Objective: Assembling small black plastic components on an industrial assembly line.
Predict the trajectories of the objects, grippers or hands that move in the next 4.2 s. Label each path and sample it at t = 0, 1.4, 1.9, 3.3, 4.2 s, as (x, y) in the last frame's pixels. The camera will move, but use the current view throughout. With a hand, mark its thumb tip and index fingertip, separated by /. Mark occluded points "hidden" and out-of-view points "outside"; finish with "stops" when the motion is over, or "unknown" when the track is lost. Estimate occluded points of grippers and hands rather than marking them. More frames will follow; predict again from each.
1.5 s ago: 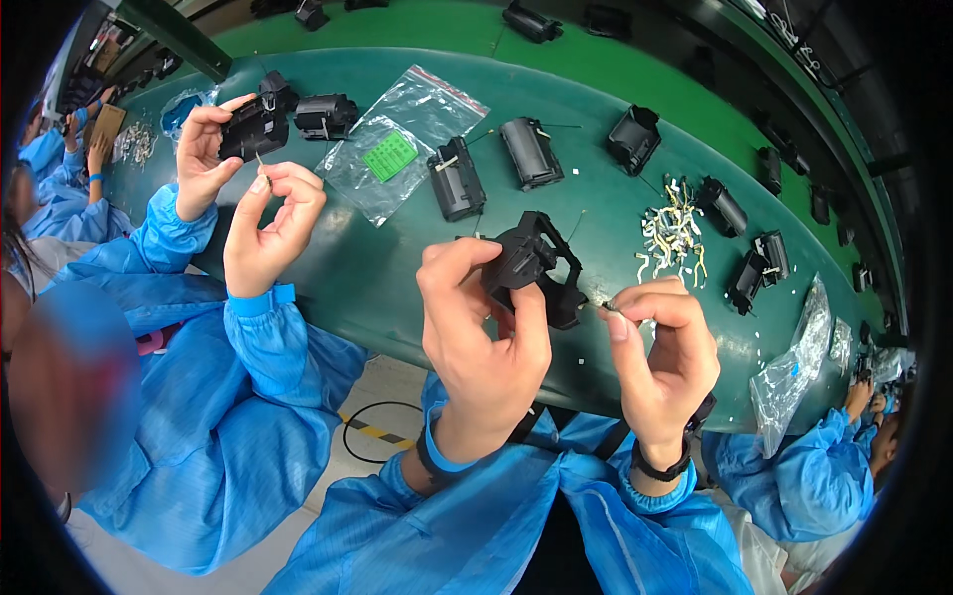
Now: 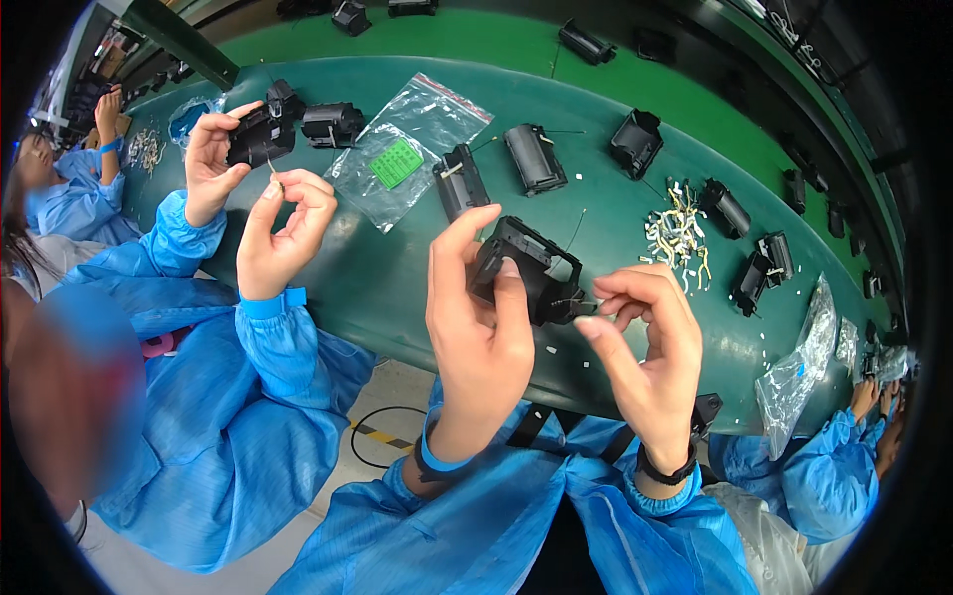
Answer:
black plastic housing: (529, 272) (529, 306) (562, 322) (559, 318) (561, 331)
thin flex cable: (581, 303) (587, 298) (600, 292) (568, 306) (569, 311)
left hand: (502, 268)/(486, 209) (495, 285)/(484, 271) (556, 322)/(556, 299) (535, 315)/(540, 295) (539, 316)/(531, 272)
right hand: (573, 328)/(597, 295) (585, 331)/(608, 304) (592, 323)/(613, 306) (589, 346)/(596, 317) (583, 349)/(595, 323)

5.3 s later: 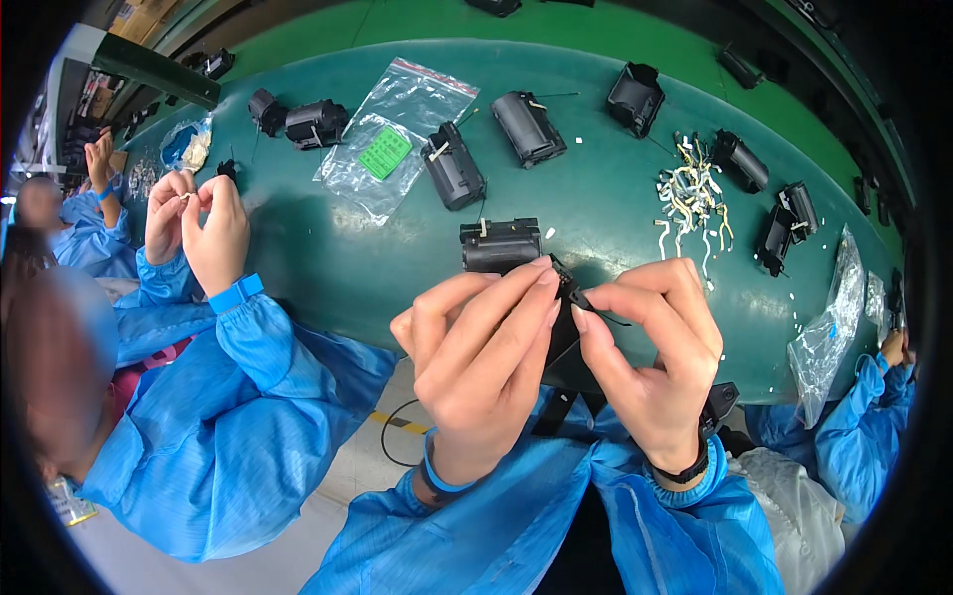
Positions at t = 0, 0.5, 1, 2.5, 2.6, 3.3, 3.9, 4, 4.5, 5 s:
black plastic housing: (560, 312) (559, 318) (551, 319) (586, 307) (590, 307) (585, 314) (654, 232) (639, 150) outside (475, 6)
thin flex cable: (584, 303) (575, 304) (574, 305) (588, 265) (592, 263) (595, 269) (648, 175) (613, 92) hidden hidden
left hand: (547, 309)/(545, 280) (538, 302)/(544, 281) (548, 290)/(557, 271) (557, 283)/(565, 251) (544, 277)/(547, 248) (558, 264)/(542, 291) (489, 257)/(488, 290) (499, 272)/(493, 307) (491, 279)/(479, 306) (440, 242)/(438, 266)
right hand: (586, 317)/(599, 297) (589, 327)/(600, 305) (588, 337)/(596, 311) (597, 275)/(600, 285) (600, 275)/(607, 291) (599, 288)/(618, 303) (673, 196)/(697, 224) (664, 112)/(691, 141) outside outside

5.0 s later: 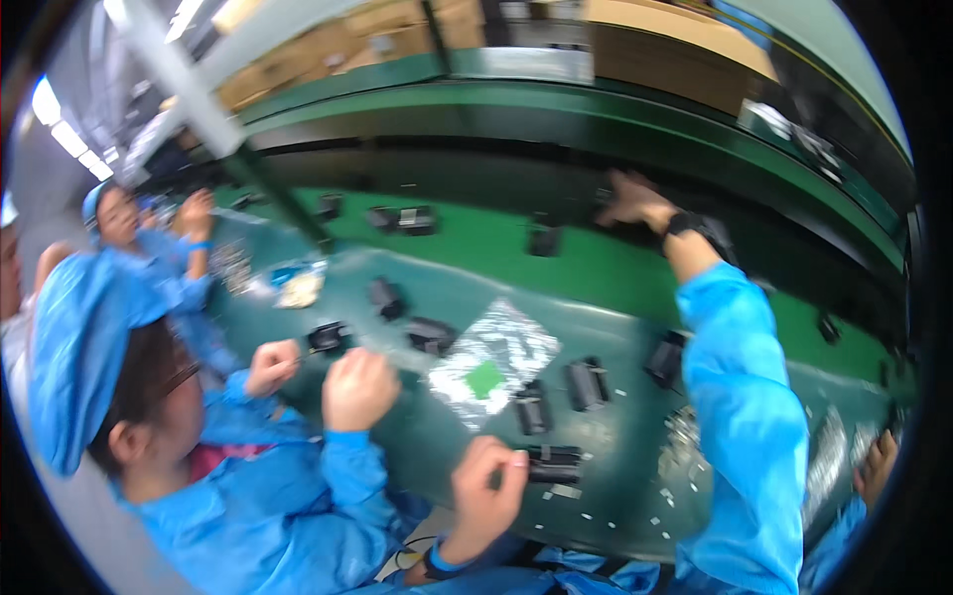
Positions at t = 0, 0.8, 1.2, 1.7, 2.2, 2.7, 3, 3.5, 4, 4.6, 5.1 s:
black plastic housing: (609, 199) (660, 420) (628, 430) stops
black plastic housing: (694, 314) (694, 314) (694, 314) (831, 322) (805, 417) (802, 420) stops
black plastic housing: (719, 263) (719, 263) (719, 263) (719, 263) (719, 263) (719, 263) (738, 260) (664, 467) (646, 502) (634, 512) (632, 504)
left hand: (520, 453)/(514, 466) (566, 512)/(559, 525) (566, 516)/(554, 529) (581, 503)/(569, 513) (603, 500)/(592, 512) (617, 529)/(607, 533) (603, 526)/(594, 531) (610, 498)/(610, 449) (635, 486)/(637, 471) (614, 507)/(609, 488) (615, 499)/(613, 478)
right hand: (603, 226)/(608, 182) (661, 436)/(666, 387) (696, 363)/(716, 306) (821, 316)/(825, 307) (799, 432)/(810, 421) (699, 252)/(736, 223) (714, 245)/(748, 223) (652, 490)/(701, 396) (633, 539)/(655, 469) (696, 490)/(708, 480) (704, 465)/(710, 460)

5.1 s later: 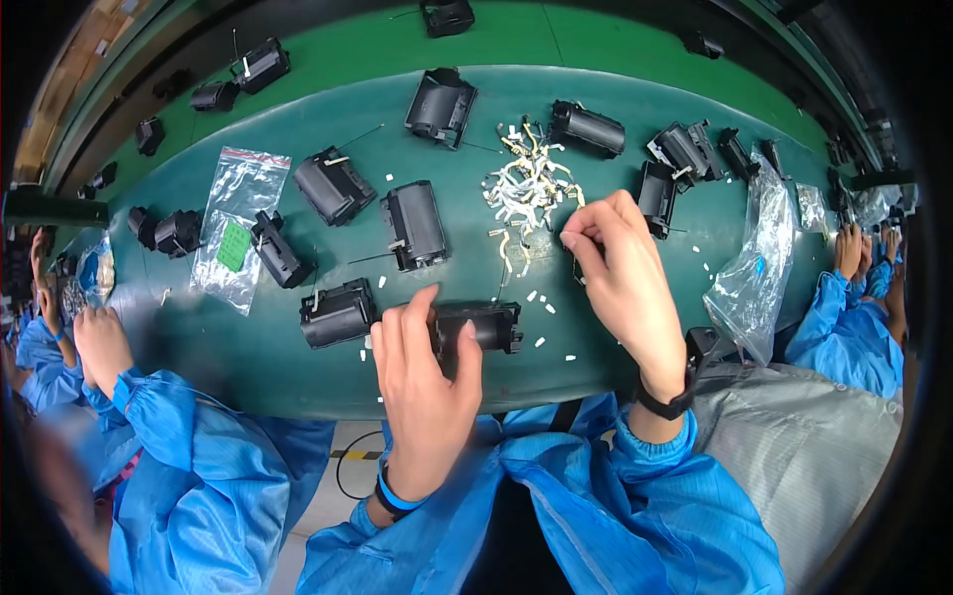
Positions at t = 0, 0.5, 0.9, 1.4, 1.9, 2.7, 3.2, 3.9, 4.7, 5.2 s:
black plastic housing: (476, 327) (467, 310) stops
thin flex cable: (575, 262) (587, 259) (609, 305) (594, 308) (596, 302) (541, 309) (525, 306) (565, 307) (548, 353) (525, 349)
left hand: (459, 326)/(436, 298) (475, 358)/(436, 301) (492, 356)/(484, 310) (507, 360)/(503, 311) (493, 363)/(500, 329) (493, 348)/(491, 329) (490, 349)/(487, 334) (507, 352)/(507, 339) (530, 372)/(526, 354) (490, 387)/(473, 344)
right hand: (576, 237)/(582, 228) (597, 257)/(597, 241) (641, 289)/(648, 274) (615, 306)/(613, 307) (504, 158)/(494, 156) (526, 368)/(531, 336) (509, 356)/(513, 341) (556, 355)/(566, 340) (560, 364)/(564, 344) (547, 368)/(547, 360)

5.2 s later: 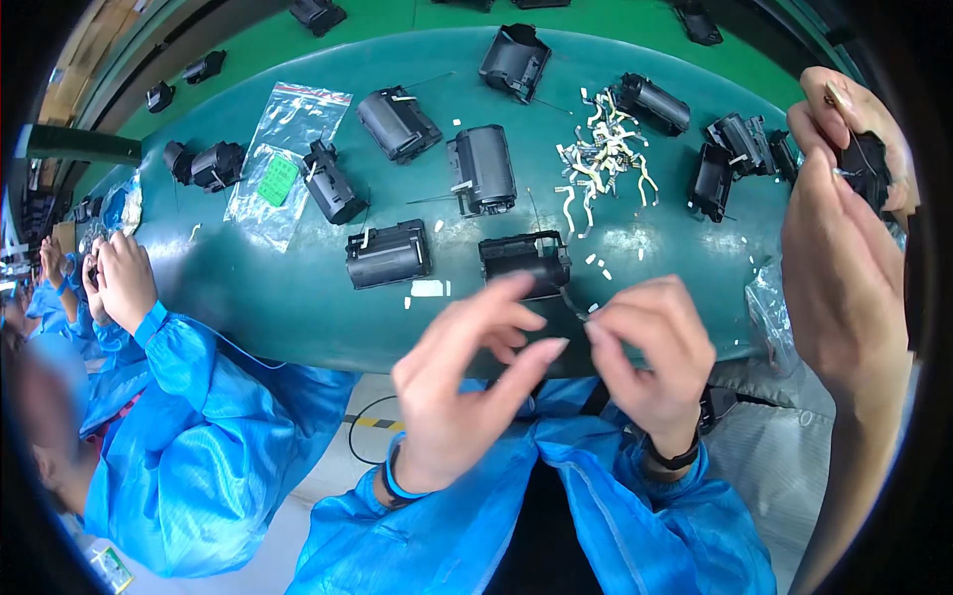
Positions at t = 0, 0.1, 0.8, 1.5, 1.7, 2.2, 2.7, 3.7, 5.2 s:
black plastic housing: (524, 263) (524, 263) (504, 298) (502, 287) (479, 266) (468, 268) (470, 257) (489, 256) (469, 265)
thin flex cable: (575, 308) (628, 276) (639, 306) (559, 329) (569, 327) (610, 340) (571, 297) (569, 286) (541, 272)
left hand: (535, 343)/(527, 294) (496, 304)/(475, 246) (481, 311)/(469, 268) (510, 315)/(484, 227) (524, 291)/(531, 261) (482, 271)/(483, 261) (475, 268)/(459, 252) (485, 276)/(450, 240) (475, 258)/(438, 245)
right hand: (593, 331)/(598, 320) (644, 292)/(655, 289) (659, 307)/(671, 290) (595, 334)/(610, 312) (607, 321)/(613, 305) (637, 348)/(665, 335) (609, 323)/(631, 310) (583, 297)/(598, 291) (536, 284)/(555, 273)

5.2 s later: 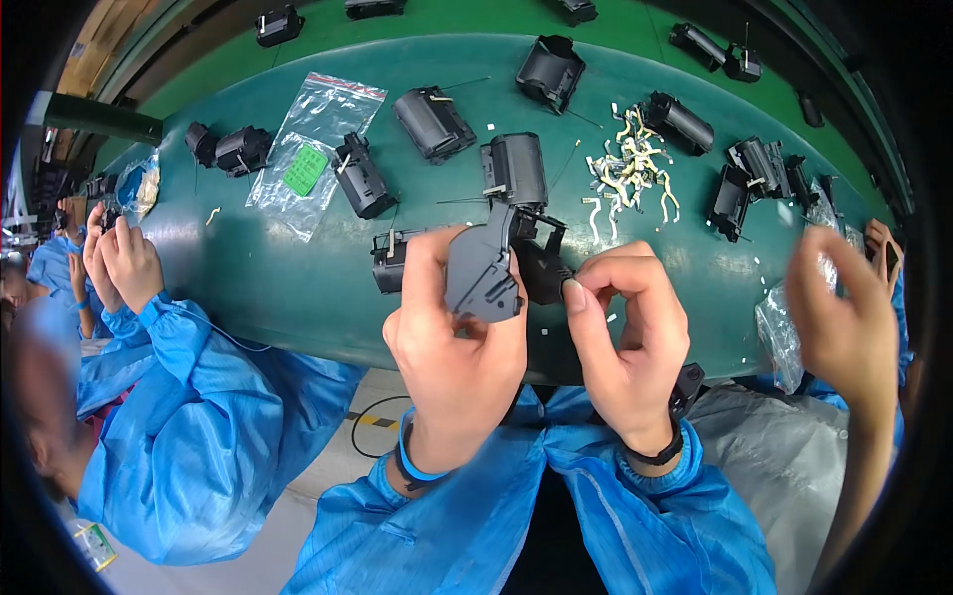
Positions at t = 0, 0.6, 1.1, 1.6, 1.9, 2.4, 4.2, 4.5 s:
black plastic housing: (503, 265) (499, 278) (538, 288) (542, 314) (552, 308) (557, 309) (558, 333) (563, 334)
thin flex cable: (572, 277) (556, 268) (568, 282) (555, 289) (559, 300) (561, 301) (583, 312) (595, 314)
left hand: (508, 259)/(473, 243) (496, 272)/(476, 262) (524, 307)/(528, 274) (511, 305)/(525, 287) (528, 313)/(524, 293) (521, 315)/(525, 297) (535, 319)/(550, 302) (554, 318)/(571, 308)
right hand: (566, 289)/(587, 278) (539, 291)/(572, 267) (569, 300)/(591, 279) (567, 313)/(580, 284) (569, 321)/(581, 291) (575, 331)/(577, 293) (574, 315)/(597, 295) (579, 315)/(601, 293)

